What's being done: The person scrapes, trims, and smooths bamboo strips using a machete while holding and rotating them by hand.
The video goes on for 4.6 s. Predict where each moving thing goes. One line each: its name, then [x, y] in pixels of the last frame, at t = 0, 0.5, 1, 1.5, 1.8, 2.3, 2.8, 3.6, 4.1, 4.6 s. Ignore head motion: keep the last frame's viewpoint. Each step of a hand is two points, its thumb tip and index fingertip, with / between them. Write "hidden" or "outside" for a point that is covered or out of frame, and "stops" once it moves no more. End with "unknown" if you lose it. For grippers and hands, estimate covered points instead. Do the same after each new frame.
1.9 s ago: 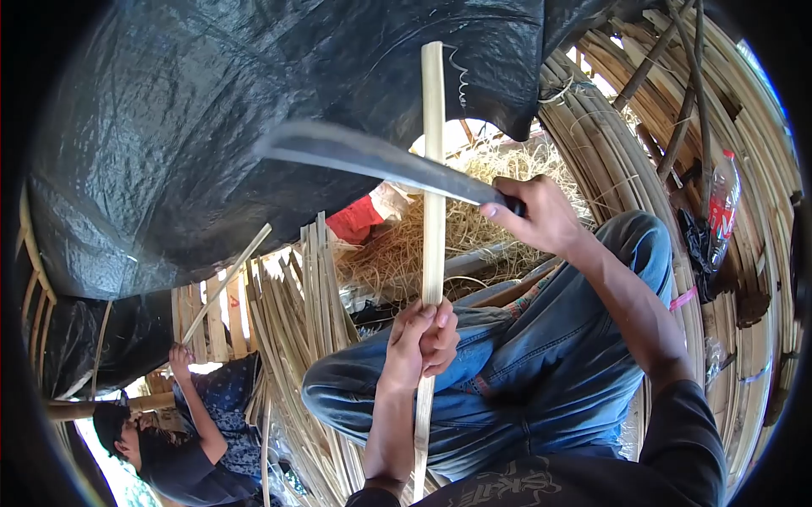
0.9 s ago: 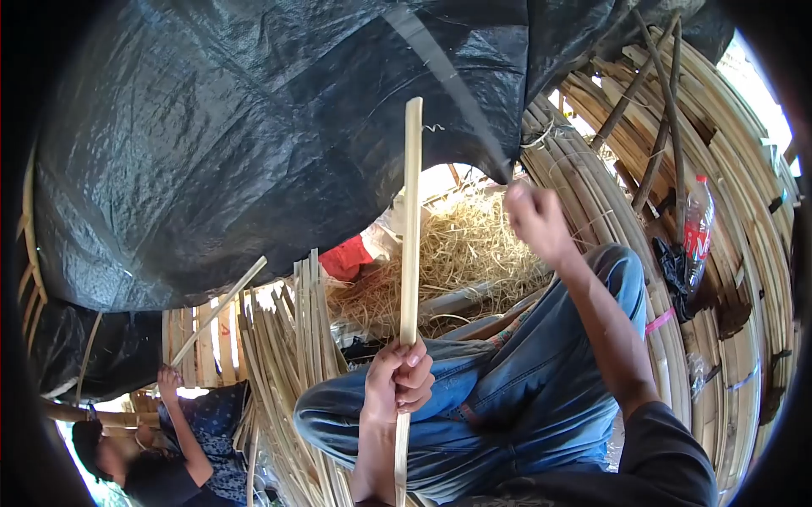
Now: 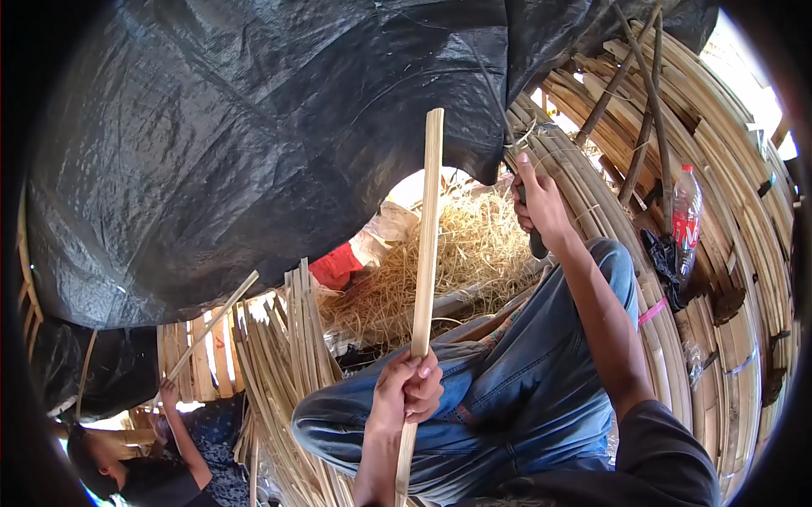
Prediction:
machete with black handle: [497, 104] [405, 182] [528, 132] [371, 298] [389, 279] [392, 238] [433, 125] [398, 265] [393, 218] [415, 137]
long pale bamboo strip: [424, 298] [435, 310] [486, 281] [409, 285] [414, 301] [407, 300] [419, 294] [418, 290] stops
left hand: [417, 353]/[421, 374] [434, 340]/[448, 350] [464, 346]/[478, 352] [411, 331]/[421, 337] [415, 331]/[425, 338] [410, 334]/[421, 342] [419, 340]/[427, 349] stops
right hand: [520, 156]/[521, 197] [436, 272]/[442, 267] [510, 173]/[510, 185] [425, 311]/[446, 291] [434, 292]/[455, 271] [442, 262]/[469, 249] [469, 181]/[487, 191] [454, 268]/[477, 246] [459, 238]/[475, 234] [472, 186]/[489, 190]

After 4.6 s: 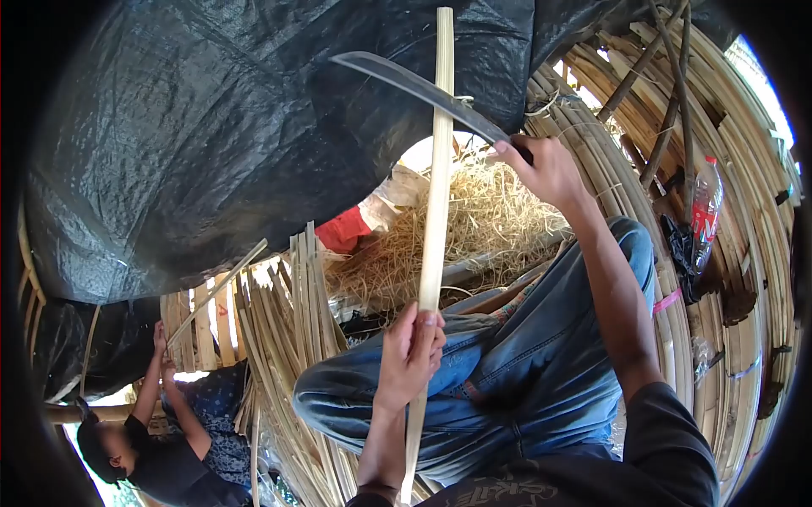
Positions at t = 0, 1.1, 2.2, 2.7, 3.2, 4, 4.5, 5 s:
machete with black handle: [434, 96] [437, 114] [505, 36] [433, 159] [456, 142] [472, 225] [533, 50] [449, 264]
long pale bamboo strip: [433, 253] [463, 238] [467, 223] [452, 228] [452, 220] [450, 198] [456, 209] [456, 224]
left hand: [431, 313]/[438, 326] [439, 337]/[450, 354] [445, 334]/[451, 349] [445, 321]/[449, 334] [433, 330]/[447, 340] [432, 326]/[443, 341] [436, 331]/[446, 353] [447, 323]/[453, 336]
right hand: [494, 151]/[511, 158] [526, 183]/[518, 173] [548, 106]/[548, 126] [505, 185]/[520, 175] [527, 153]/[541, 134] [516, 208]/[532, 172] [568, 101]/[573, 129] [499, 250]/[510, 212]

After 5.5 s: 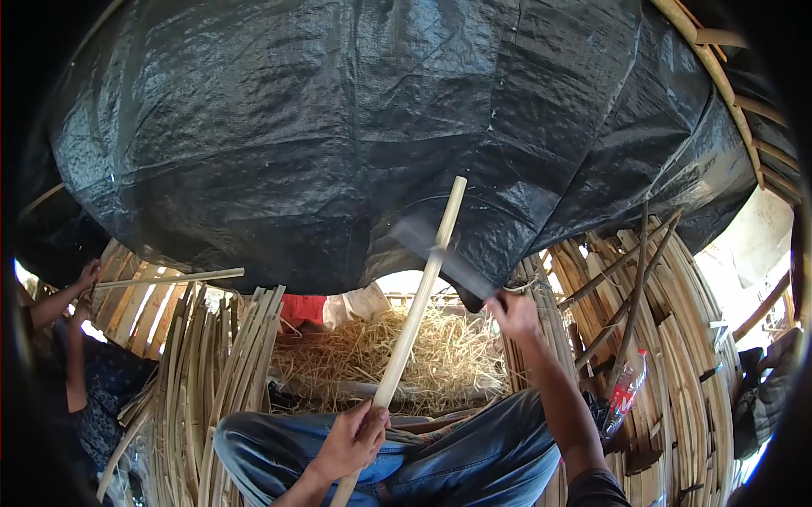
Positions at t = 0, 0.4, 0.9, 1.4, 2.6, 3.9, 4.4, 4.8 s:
machete with black handle: [450, 264] [456, 278] [410, 386] [439, 303] [490, 252] [516, 231] [417, 278] [497, 235]
long pale bamboo strip: [401, 351] [403, 363] [421, 344] [394, 356] [447, 376] [430, 379] [417, 382] [414, 384]
left hand: [385, 415]/[386, 428] [391, 413]/[393, 428] [396, 409]/[398, 428] [382, 411]/[384, 429] [424, 428]/[433, 423] [406, 420]/[410, 444] [404, 415]/[406, 437] [403, 414]/[406, 435]
right hand: [483, 300]/[497, 295] [497, 314]/[502, 312] [452, 377]/[471, 348] [482, 318]/[493, 310] [464, 331]/[460, 339] [525, 276]/[521, 301] [463, 326]/[469, 317] [513, 291]/[506, 322]

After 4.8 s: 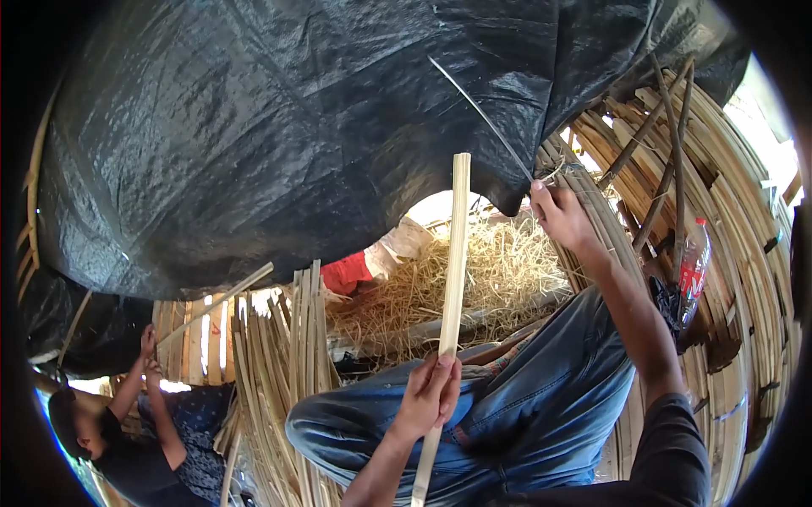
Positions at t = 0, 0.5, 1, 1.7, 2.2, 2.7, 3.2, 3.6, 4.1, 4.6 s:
machete with black handle: [492, 127] [405, 235] [498, 153] [392, 323] [430, 220] [458, 198] [411, 299] [408, 314] [409, 337] [410, 314]
long pale bamboo strip: [450, 319] [447, 333] [473, 328] [434, 309] [452, 320] [465, 318] [450, 322] [445, 313] [445, 316] [446, 328]
left hand: [446, 356]/[457, 377] [446, 354]/[464, 359] [460, 357]/[484, 362] [439, 356]/[453, 350] [455, 363]/[469, 346] [469, 361]/[482, 358] [455, 352]/[464, 355] [451, 346]/[454, 343] [450, 350]/[454, 344] [450, 356]/[453, 354]
right hand: [532, 183]/[539, 219] [459, 307]/[462, 292] [495, 229]/[496, 233] [449, 341]/[469, 321] [459, 288]/[473, 295] [474, 253]/[488, 275] [462, 318]/[495, 308] [460, 330]/[487, 309] [466, 345]/[489, 320] [464, 324]/[487, 306]

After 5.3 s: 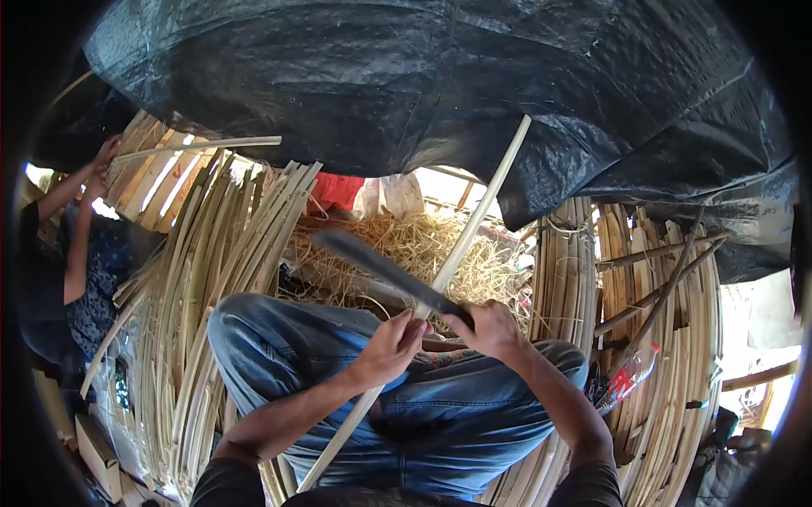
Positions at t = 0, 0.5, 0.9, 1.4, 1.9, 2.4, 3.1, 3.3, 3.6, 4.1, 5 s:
machete with black handle: [400, 278] [422, 250] [397, 287] [467, 203] [476, 197] [521, 182] [524, 182] [454, 207] [370, 295] [399, 286] [401, 279]
left hand: [425, 323]/[428, 333] [424, 323]/[426, 331] [426, 327]/[426, 336] [422, 323]/[425, 336] [427, 328]/[428, 340] [426, 325]/[429, 344] [420, 315]/[422, 337] [421, 333]/[432, 333] [419, 331]/[420, 324] [425, 327]/[435, 320] [421, 335]/[433, 312]
right hand: [454, 306]/[466, 311] [459, 294]/[471, 300] [447, 318]/[466, 306] [490, 249]/[500, 268] [494, 253]/[501, 270] [530, 228]/[532, 258] [526, 229]/[516, 253] [479, 263]/[485, 282] [433, 329]/[442, 325] [468, 306]/[486, 336] [469, 306]/[484, 337]

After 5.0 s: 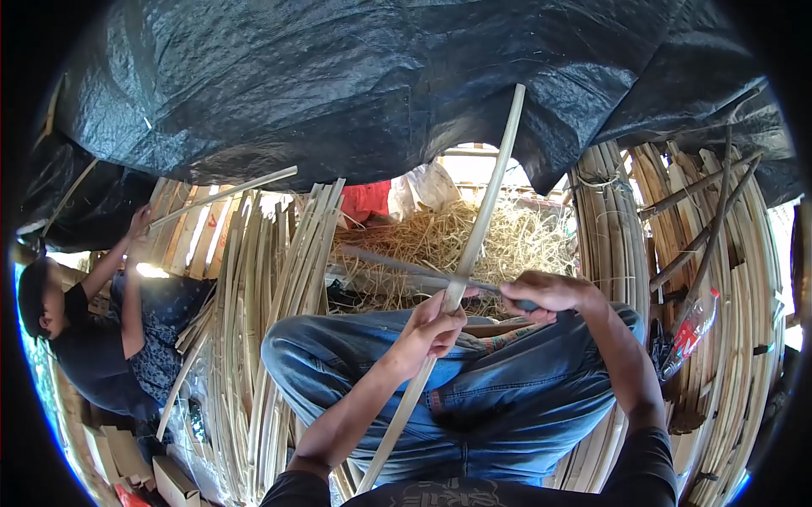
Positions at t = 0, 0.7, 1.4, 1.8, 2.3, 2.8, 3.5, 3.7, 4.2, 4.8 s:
machete with black handle: [431, 273] [503, 160] [491, 204] [454, 346] [488, 291] [501, 196] [411, 393] [390, 396] [521, 138] [429, 231]
long pale bamboo strip: [457, 286] [462, 297] [391, 333] [419, 313] [406, 292] [452, 287] [460, 291] [454, 293] [461, 300] [471, 305]
left hand: [460, 324]/[472, 299] [456, 311]/[480, 315] [369, 398]/[403, 396] [415, 395]/[429, 393] [407, 384]/[419, 384] [437, 361]/[448, 351] [445, 357]/[451, 354] [439, 358]/[445, 353] [443, 371]/[453, 373] [463, 381]/[457, 369]
right hand: [502, 286]/[527, 315] [539, 220]/[547, 251] [547, 283]/[551, 258] [523, 359]/[499, 358] [543, 320]/[515, 328] [541, 286]/[529, 268] [475, 396]/[495, 351] [465, 399]/[483, 354] [550, 220]/[554, 225] [502, 288]/[519, 271]

